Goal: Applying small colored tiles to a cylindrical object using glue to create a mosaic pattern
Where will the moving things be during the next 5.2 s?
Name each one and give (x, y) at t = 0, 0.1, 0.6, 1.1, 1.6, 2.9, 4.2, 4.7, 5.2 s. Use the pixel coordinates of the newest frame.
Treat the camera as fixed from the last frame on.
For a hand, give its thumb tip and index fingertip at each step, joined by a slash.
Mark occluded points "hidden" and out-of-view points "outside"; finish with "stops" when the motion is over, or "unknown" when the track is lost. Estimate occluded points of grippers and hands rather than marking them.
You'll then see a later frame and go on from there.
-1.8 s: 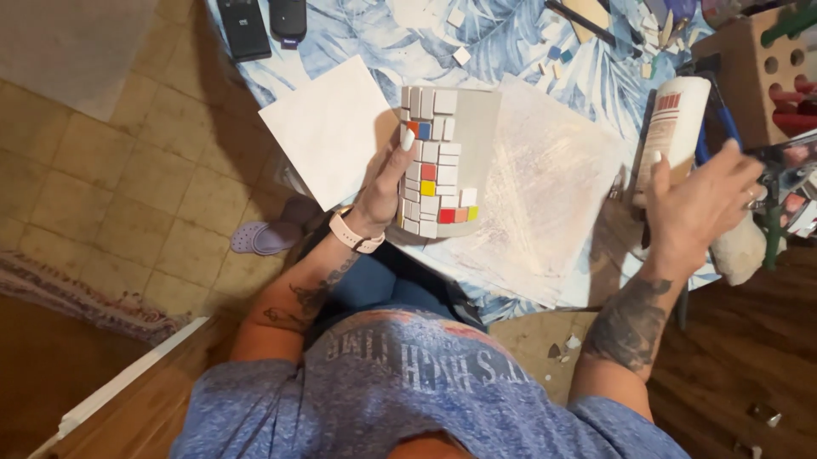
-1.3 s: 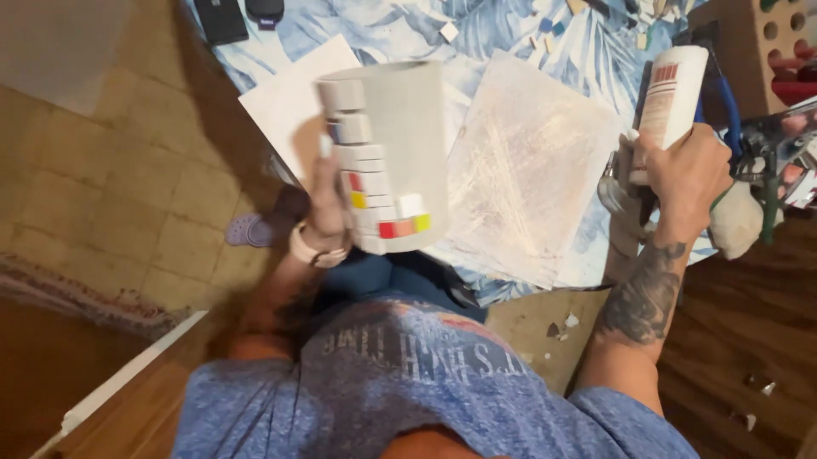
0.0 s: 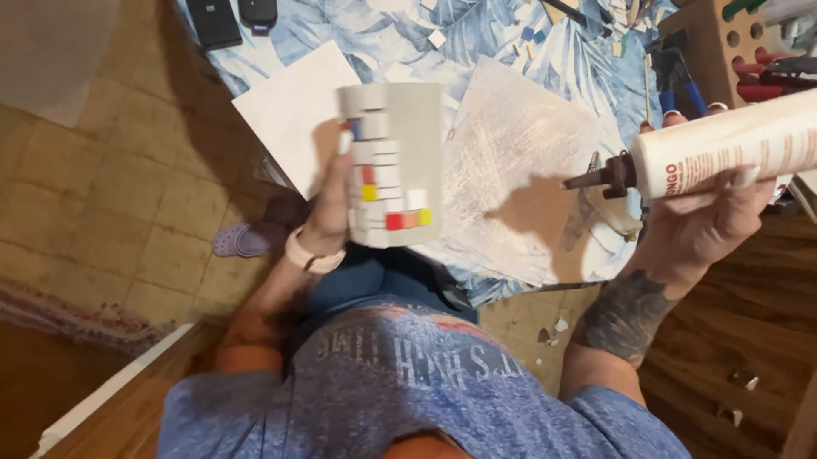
mosaic-tiled cylindrical pot: (392, 164) (418, 161) (435, 154) stops
white glue bottle: (721, 150) (714, 162) (657, 174) (641, 171) (644, 176) (680, 99) (651, 118) stops
small white rectangular tile: hidden hidden hidden hidden hidden hidden (534, 91) (524, 109) (515, 141)
left hand: (338, 148)/(385, 131) (369, 136)/(410, 127) (405, 128)/(425, 99) (405, 131)/(425, 108) (400, 129)/(420, 102) (397, 128)/(425, 109) (393, 125)/(420, 108) (388, 130)/(413, 104) (383, 133)/(411, 109)
right hand: (733, 170)/(755, 115) (719, 187)/(765, 115) (598, 209)/(663, 129) (591, 208)/(625, 141) (629, 185)/(616, 123) (646, 126)/(696, 97) (538, 91)/(536, 80) (534, 108)/(537, 95) (507, 147)/(521, 128)

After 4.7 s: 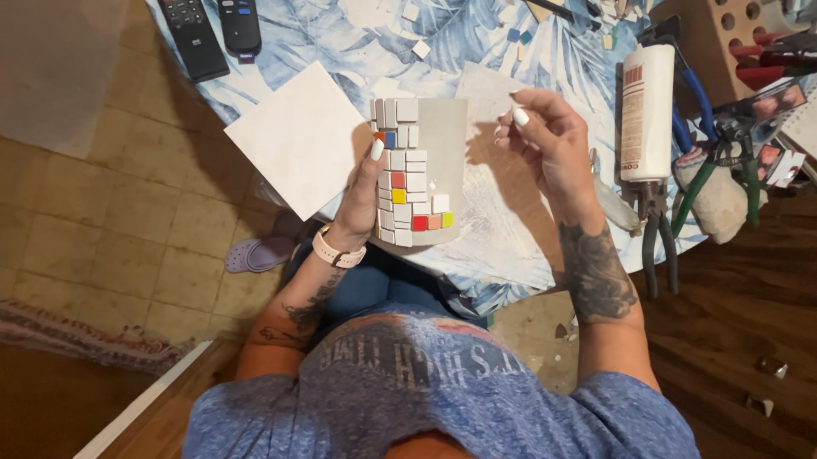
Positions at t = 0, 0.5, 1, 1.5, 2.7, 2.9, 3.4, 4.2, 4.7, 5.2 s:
small white rectangular tile: (508, 119) (499, 153) (490, 166) (438, 191) stops
right hand: (518, 117)/(520, 104) (492, 159)/(504, 140) (480, 173)/(496, 154) (438, 200)/(445, 176) (461, 253)/(433, 191) (458, 255)/(433, 193) (454, 251)/(431, 192) (459, 261)/(441, 187) (453, 260)/(432, 191) (458, 255)/(437, 190)

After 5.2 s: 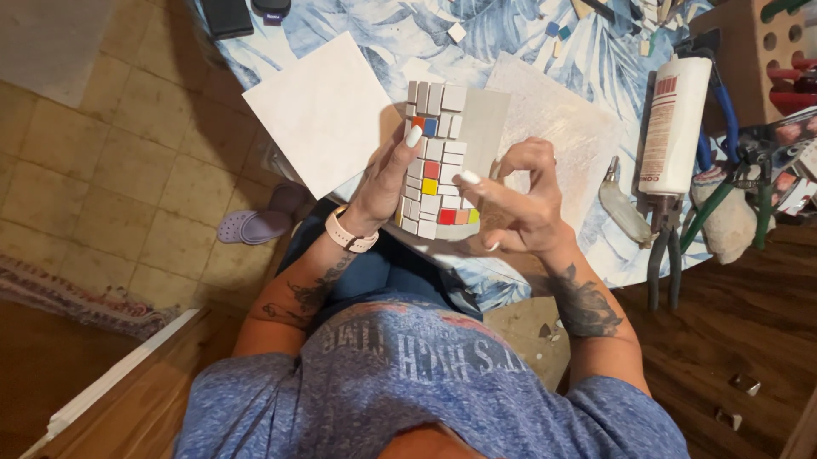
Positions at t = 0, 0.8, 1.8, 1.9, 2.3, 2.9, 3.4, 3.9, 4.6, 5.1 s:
left hand: (403, 140)/(423, 106) (406, 137)/(428, 106) (406, 136)/(429, 106) (408, 139)/(431, 107) (411, 138)/(431, 106) (407, 139)/(427, 105) (406, 141)/(426, 107) (405, 140)/(427, 106) (415, 138)/(444, 118) (415, 142)/(451, 124)
right hand: (483, 249)/(468, 179) (487, 180)/(485, 176) (490, 178)/(487, 173) (489, 178)/(485, 173) (488, 178)/(484, 173) (500, 203)/(485, 189) (485, 202)/(474, 188) (480, 203)/(473, 187) (720, 201)/(721, 191) (654, 193)/(679, 176)

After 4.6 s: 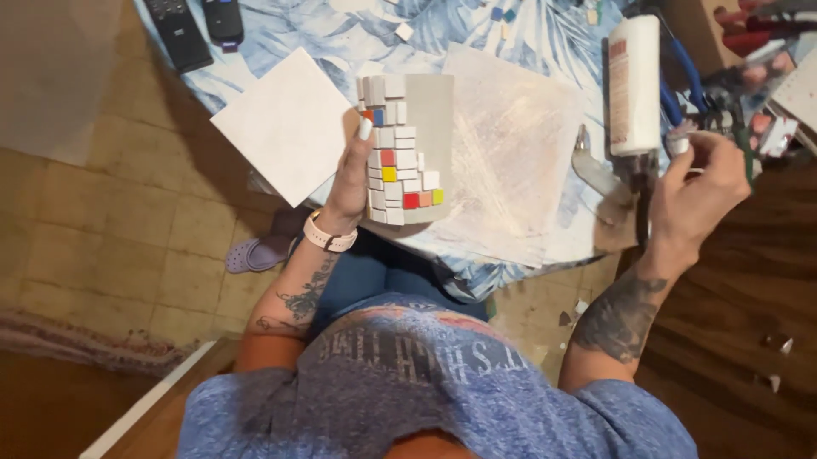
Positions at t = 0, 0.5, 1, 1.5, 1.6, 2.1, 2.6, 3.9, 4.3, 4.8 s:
white glue bottle: (634, 87) (624, 87) (645, 86) (634, 75) (620, 64) (599, 49) stops
thin wooden skewer: hidden hidden hidden hidden hidden (644, 94) (636, 88) (589, 182) (575, 168) (658, 110)
left hand: (367, 132)/(396, 110) (368, 136)/(404, 115) (367, 134)/(405, 112) (367, 128)/(390, 104) (368, 129)/(399, 105) (369, 129)/(401, 105) (366, 132)/(388, 118) (367, 130)/(389, 106) (366, 132)/(377, 101) (368, 132)/(390, 105)
right hand: (680, 148)/(679, 137) (618, 152)/(637, 130) (661, 162)/(673, 137) (610, 123)/(653, 107) (601, 114)/(646, 100) (719, 91)/(719, 79) (648, 122)/(662, 122) (555, 170)/(551, 166) (489, 180)/(483, 175) (627, 123)/(633, 85)

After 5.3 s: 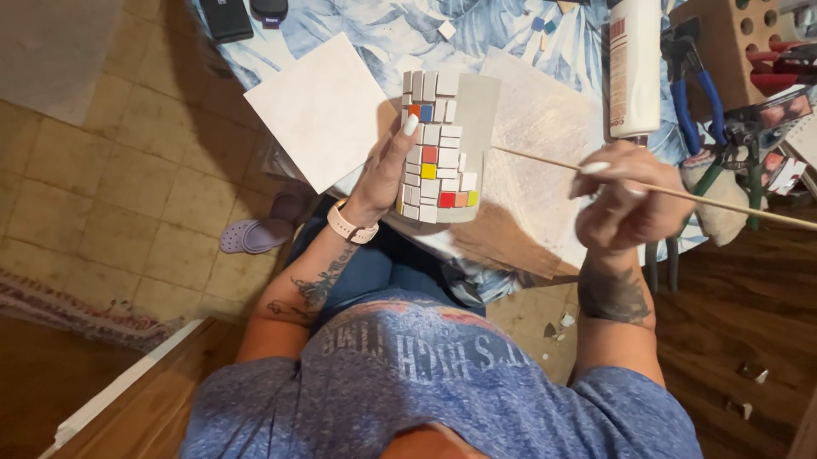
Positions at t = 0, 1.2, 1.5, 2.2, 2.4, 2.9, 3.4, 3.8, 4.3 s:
thin wooden skewer: (645, 186) (612, 177) (609, 174) (657, 151) (692, 148) (698, 139) (689, 141) (680, 139) (680, 139)
left hand: (413, 124)/(435, 103) (409, 122)/(422, 92) (407, 123)/(422, 94) (415, 124)/(437, 105) (413, 125)/(434, 106) (409, 126)/(433, 106) (410, 123)/(435, 101) (409, 126)/(432, 102) (401, 123)/(417, 97)
right hand: (630, 193)/(615, 177) (511, 179)/(503, 174) (505, 174)/(498, 169) (630, 162)/(605, 156) (672, 156)/(648, 150) (688, 156)/(687, 183) (691, 148)/(698, 159) (600, 180)/(596, 193) (573, 201)/(555, 214)

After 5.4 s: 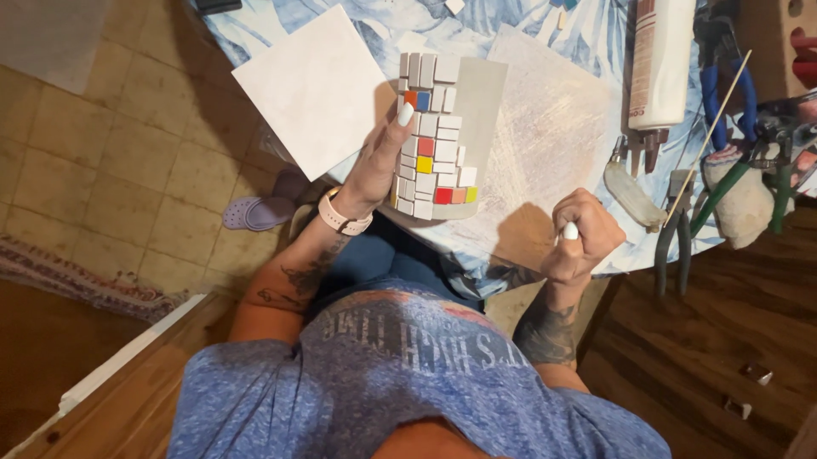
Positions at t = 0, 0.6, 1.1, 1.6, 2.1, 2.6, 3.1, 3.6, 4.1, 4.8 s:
white glue bottle: (660, 61) (660, 61) (660, 61) (671, 52) (742, 173) (684, 190) (676, 195) (680, 210) stops
left hand: (403, 112)/(422, 78) (399, 112)/(422, 76) (410, 113)/(435, 86) (410, 116)/(436, 86) (413, 120)/(439, 98) (409, 121)/(440, 96) (408, 116)/(433, 88) (414, 117)/(438, 91) stops
right hand: (562, 228)/(554, 236) (575, 200)/(550, 211) (666, 113)/(670, 126) (639, 92)/(689, 101) (677, 199)/(777, 134) (587, 213)/(660, 144) (573, 213)/(644, 141) (564, 216)/(674, 159) (565, 223)/(683, 167) (563, 212)/(672, 157)

